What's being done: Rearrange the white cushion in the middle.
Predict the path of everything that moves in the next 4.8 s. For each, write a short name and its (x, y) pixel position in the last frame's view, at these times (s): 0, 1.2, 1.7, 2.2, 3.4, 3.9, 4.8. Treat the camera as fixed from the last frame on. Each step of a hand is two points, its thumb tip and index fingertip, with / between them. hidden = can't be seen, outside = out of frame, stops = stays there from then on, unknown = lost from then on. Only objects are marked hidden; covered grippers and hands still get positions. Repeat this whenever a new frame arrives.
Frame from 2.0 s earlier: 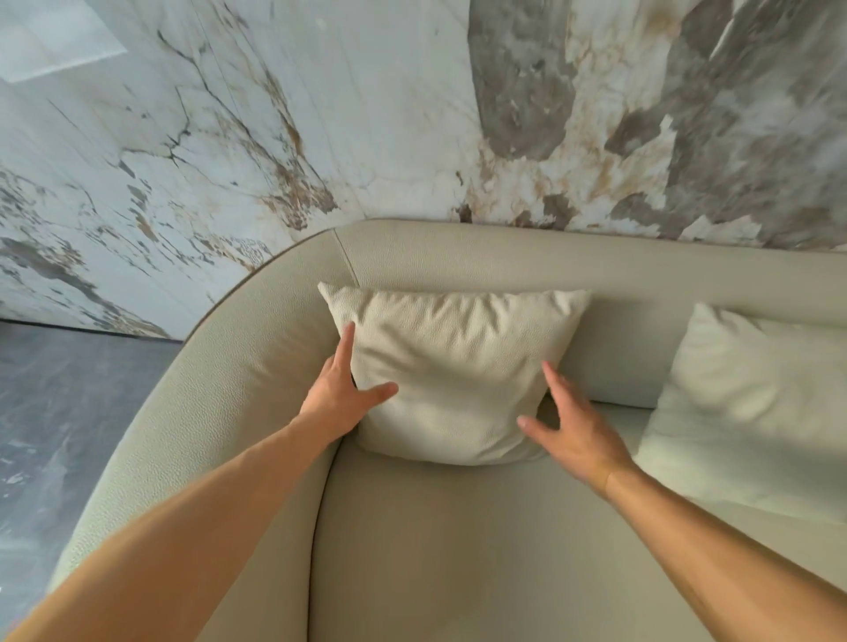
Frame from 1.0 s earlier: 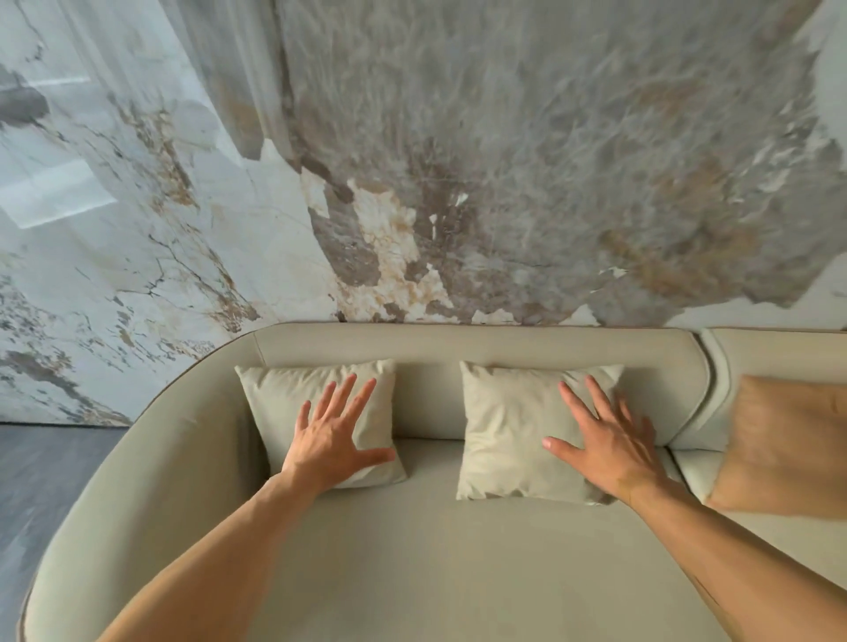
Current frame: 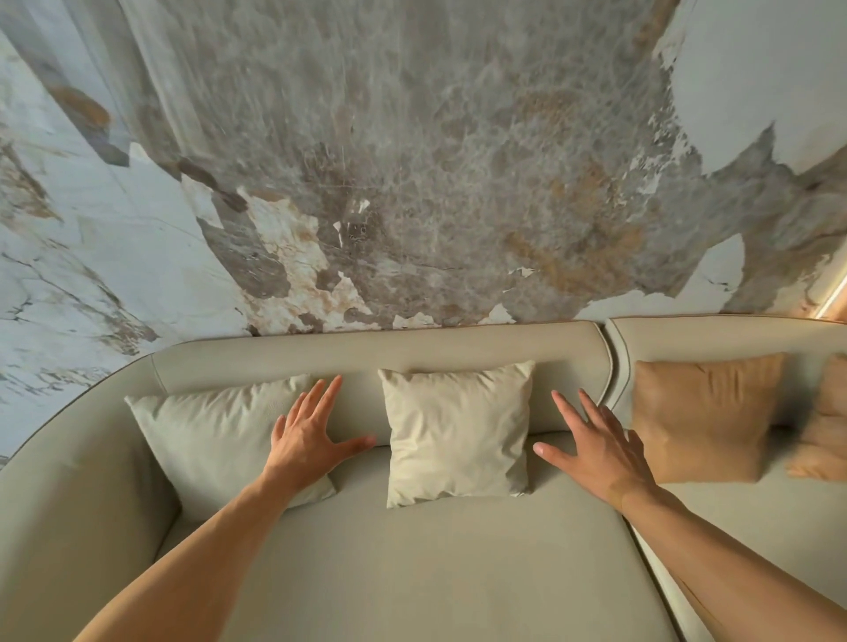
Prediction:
white leather cushion: (457, 434) (457, 434) (462, 429) (462, 418) (464, 412) (461, 422) (457, 420)
left hand: (372, 439)/(336, 375) (410, 399)/(376, 368) (406, 395)/(387, 376) (405, 392)/(386, 377) (395, 489)/(388, 483) (390, 486)/(383, 470) (416, 411)/(394, 386)
right hand: (536, 440)/(558, 390) (506, 382)/(526, 355) (499, 385)/(513, 382) (502, 382)/(509, 375) (513, 479)/(522, 476) (515, 485)/(516, 465) (505, 414)/(516, 391)

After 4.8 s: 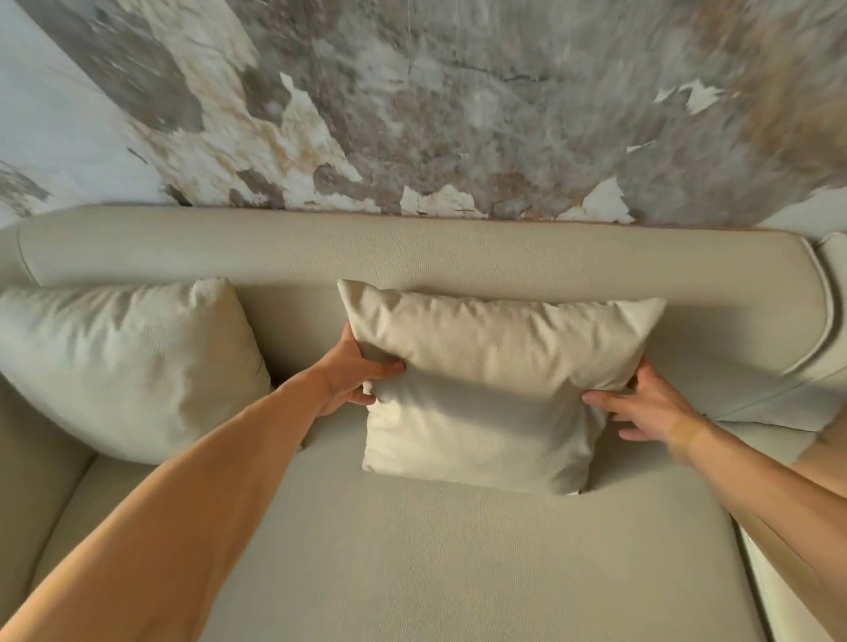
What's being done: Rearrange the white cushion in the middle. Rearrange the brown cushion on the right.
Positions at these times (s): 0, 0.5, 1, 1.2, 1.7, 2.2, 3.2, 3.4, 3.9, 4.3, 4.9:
white leather cushion: (487, 388) (506, 388) (528, 392) (527, 392) (505, 390) stops
left hand: (409, 370)/(380, 315) (423, 371)/(393, 317) (451, 374)/(419, 322) (451, 373)/(419, 326) (435, 395)/(390, 334) (369, 529)/(344, 360) unknown
right hand: (581, 397)/(610, 353) (604, 400)/(628, 373) (630, 400)/(659, 365) (627, 397)/(660, 367) (638, 426)/(688, 367) outside unknown

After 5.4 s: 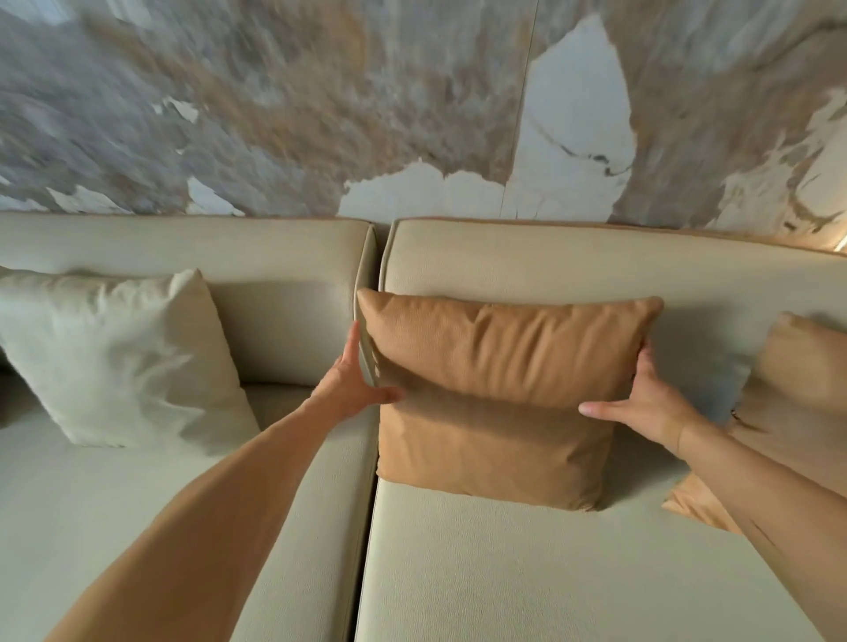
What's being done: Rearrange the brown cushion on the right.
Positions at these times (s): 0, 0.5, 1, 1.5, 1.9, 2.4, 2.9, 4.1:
brown leather cushion: (500, 397) (498, 391) (477, 381) (480, 381) (477, 371) (466, 371) (490, 377) (482, 386)
left hand: (407, 398)/(359, 322) (410, 394)/(375, 329) (385, 390)/(349, 329) (377, 448)/(368, 390) (386, 467)/(379, 432) (367, 469)/(362, 438) (388, 468)/(383, 426) (378, 366)/(370, 357)
right hand: (577, 411)/(642, 343) (564, 406)/(623, 352) (538, 398)/(595, 345) (534, 454)/(570, 397) (535, 472)/(557, 441) (518, 462)/(543, 444) (544, 472)/(570, 454) (600, 367)/(618, 363)

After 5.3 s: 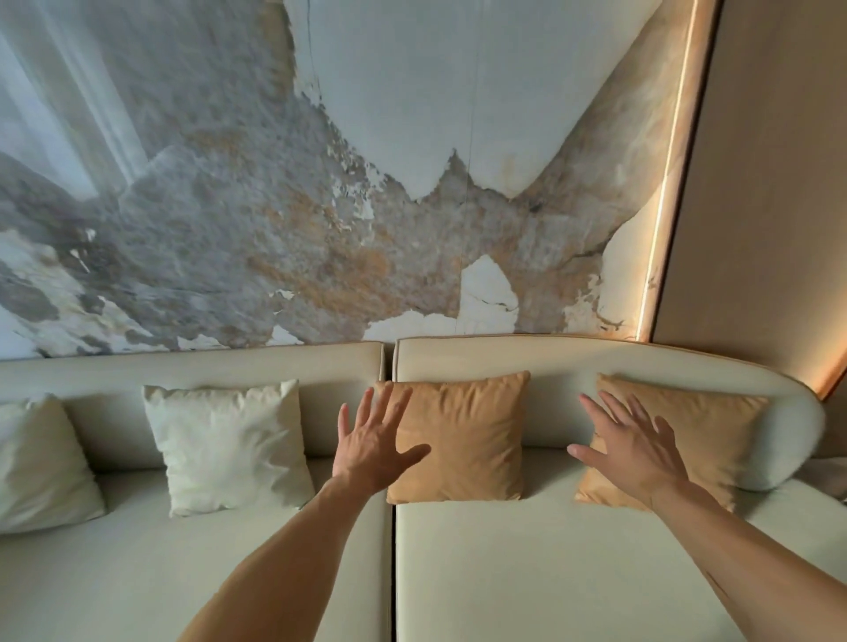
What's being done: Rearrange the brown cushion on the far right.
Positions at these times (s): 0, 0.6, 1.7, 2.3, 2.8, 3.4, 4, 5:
brown leather cushion: (682, 441) (682, 441) (682, 441) (682, 441) (656, 449) (672, 442) (656, 445) (660, 443)
left hand: (427, 445)/(406, 385) (640, 453)/(604, 386) (651, 432)/(612, 382) (639, 439)/(595, 392) (647, 436)/(607, 397) (663, 433)/(620, 400) (606, 498)/(587, 459) (609, 495)/(599, 471)
right hand: (570, 442)/(582, 392) outside (835, 448)/(840, 412) (747, 454)/(772, 433) (719, 452)/(745, 435) (736, 450)/(755, 432) (725, 522)/(738, 498) (738, 523)/(754, 502)

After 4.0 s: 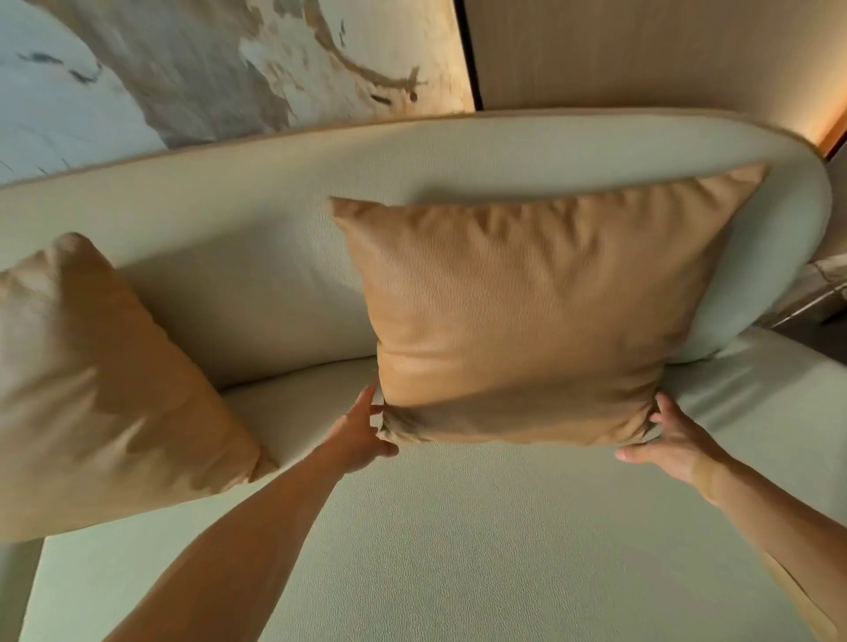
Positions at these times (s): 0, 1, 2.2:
left hand: (399, 454)/(381, 380) (410, 443)/(402, 397) (446, 339)/(389, 273)
right hand: (613, 457)/(645, 396) (637, 452)/(673, 396) (642, 344)/(666, 317)

